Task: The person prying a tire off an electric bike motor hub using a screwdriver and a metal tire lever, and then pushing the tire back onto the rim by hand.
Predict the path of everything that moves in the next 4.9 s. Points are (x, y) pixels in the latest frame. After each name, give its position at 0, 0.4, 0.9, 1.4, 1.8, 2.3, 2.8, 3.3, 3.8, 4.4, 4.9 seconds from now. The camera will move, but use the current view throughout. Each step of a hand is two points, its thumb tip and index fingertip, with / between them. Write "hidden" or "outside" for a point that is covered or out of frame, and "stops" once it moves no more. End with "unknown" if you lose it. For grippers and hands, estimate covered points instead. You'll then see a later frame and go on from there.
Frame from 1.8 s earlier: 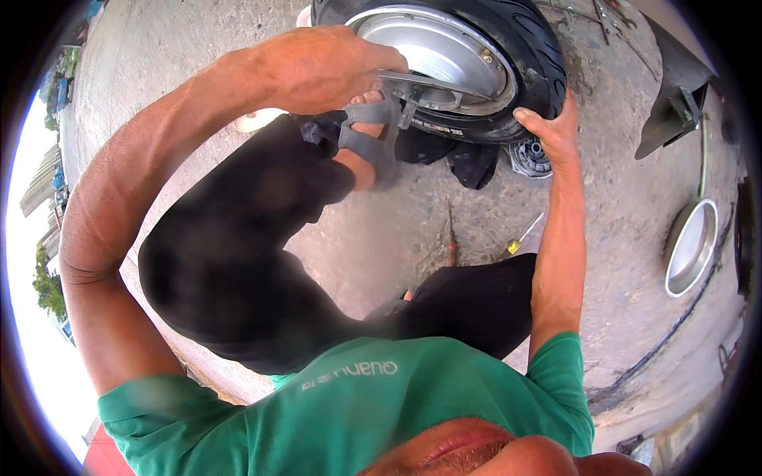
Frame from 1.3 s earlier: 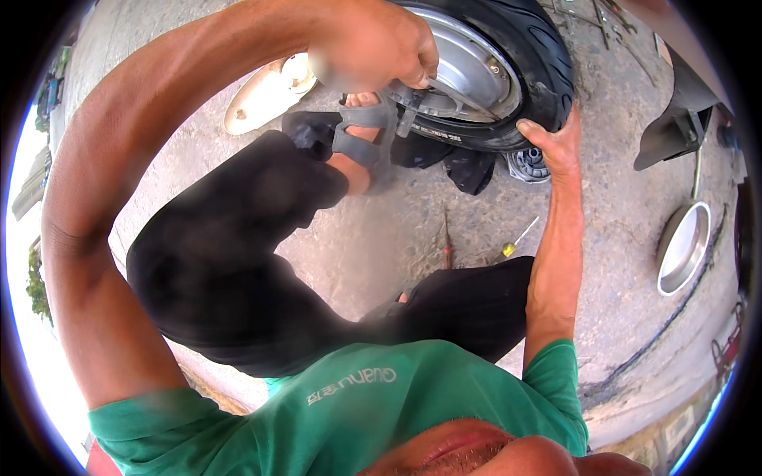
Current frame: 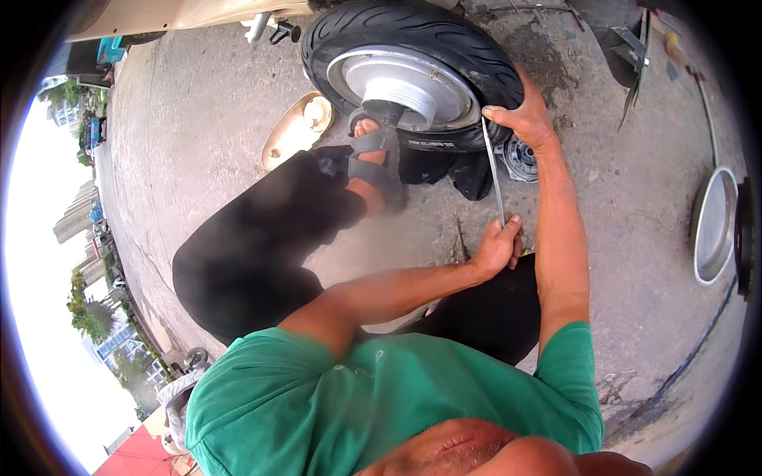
metal tire lever with red band: (494, 178) (490, 177) (473, 170) (479, 171) (502, 218) (402, 153) (417, 109) (426, 137) (425, 145) (440, 163) (453, 170)
left hand: (514, 215)/(516, 234) (508, 207)/(508, 224) (480, 199)/(474, 211) (490, 203)/(484, 219) (496, 255)/(491, 265) (368, 169)/(374, 152) (384, 104)/(389, 97) (405, 167)/(388, 166) (406, 174)/(393, 177) (431, 194)/(422, 207) (456, 196)/(455, 213)
right hand: (481, 111)/(491, 66) (475, 112)/(504, 81) (482, 117)/(503, 86) (483, 115)/(501, 84) (479, 117)/(507, 84) (482, 115)/(502, 83) (483, 117)/(501, 84) (480, 119)/(503, 84) (479, 117)/(504, 79) (482, 122)/(499, 80) (480, 118)/(494, 74)

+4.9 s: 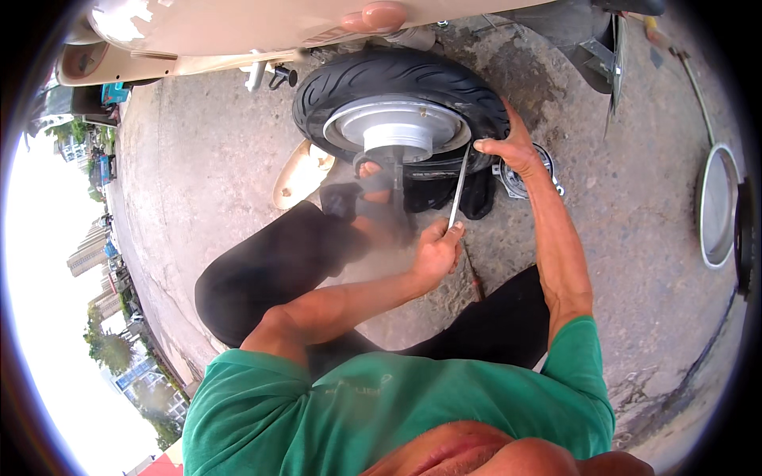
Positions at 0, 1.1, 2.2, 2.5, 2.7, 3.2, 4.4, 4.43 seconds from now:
metal tire lever with red band: (457, 196) (467, 196) (502, 195) (502, 195) (503, 197) (503, 198) (505, 233) (507, 233)
left hand: (462, 221)/(463, 237) (481, 223)/(475, 236) (533, 219)/(537, 235) (535, 221)/(538, 236) (536, 223)/(538, 239) (539, 224)/(541, 240) (455, 261)/(443, 242) (451, 241)/(440, 220)
right hand: (478, 143)/(488, 96) (483, 139)/(485, 96) (474, 136)/(489, 93) (458, 127)/(489, 87) (448, 120)/(481, 80) (456, 119)/(478, 81) (465, 166)/(504, 140) (465, 165)/(505, 139)

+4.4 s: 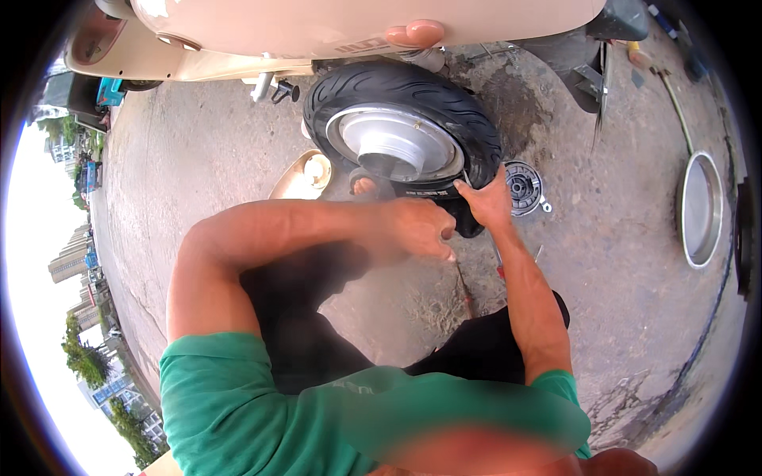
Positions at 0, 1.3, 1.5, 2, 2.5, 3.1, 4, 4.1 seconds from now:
metal tire lever with red band: (497, 250) (492, 245) (492, 244) (490, 236) (491, 242) (489, 239) (476, 217) (473, 215)
left hand: (446, 257)/(434, 237) (373, 106)/(359, 57) (348, 124)/(333, 70) (336, 135)/(317, 87) (346, 123)/(338, 68) (344, 120)/(328, 66) (494, 248)/(486, 253) (492, 250)/(484, 254)
right hand: (457, 185)/(493, 161) (456, 180)/(490, 159) (457, 179)/(491, 158) (458, 177)/(486, 156) (457, 181)/(499, 162) (458, 178)/(489, 159) (465, 165)/(488, 136) (463, 160)/(486, 128)

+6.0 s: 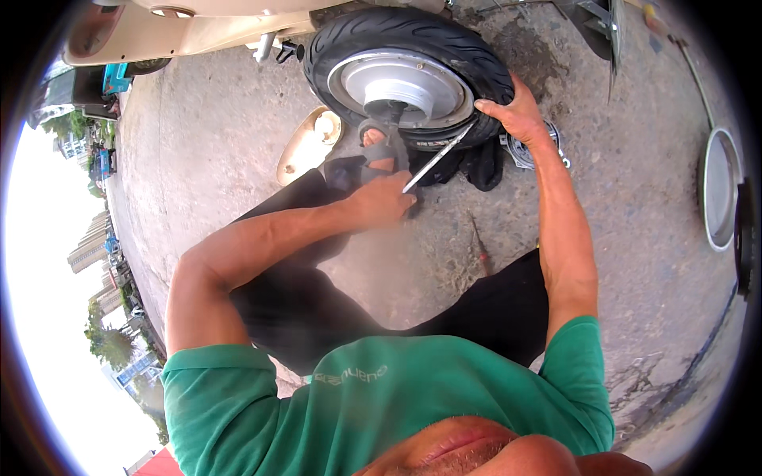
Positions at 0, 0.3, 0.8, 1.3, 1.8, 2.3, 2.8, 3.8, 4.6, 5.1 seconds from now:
metal tire lever with red band: (431, 163) (402, 136) (426, 121) (431, 119) (427, 165) (432, 166) (436, 168) (437, 168) (510, 246) (362, 186)
left hand: (411, 197)/(406, 189) (362, 164)/(372, 139) (385, 128)/(397, 122) (396, 120)/(405, 113) (416, 192)/(410, 192) (430, 195)/(423, 198) (438, 196)/(433, 198) (444, 189)/(437, 197) (510, 272)/(504, 281) (339, 227)/(341, 218)
right hand: (479, 103)/(488, 71) (478, 104)/(487, 71) (478, 105)/(487, 71) (478, 106)/(491, 74) (478, 101)/(484, 68) (472, 97)/(475, 62) (474, 91)/(470, 56) (472, 89)/(464, 59) (455, 94)/(458, 65) (460, 95)/(463, 61)

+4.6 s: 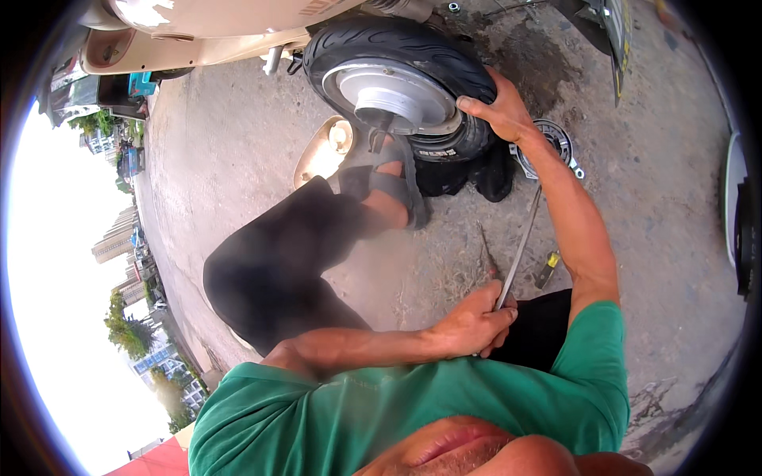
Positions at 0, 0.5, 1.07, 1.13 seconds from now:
metal tire lever with red band: (516, 262) (364, 195) (439, 185) (439, 185)
left hand: (508, 290)/(503, 299) (337, 235)/(340, 227) (343, 97)/(314, 71) (341, 89)/(307, 60)

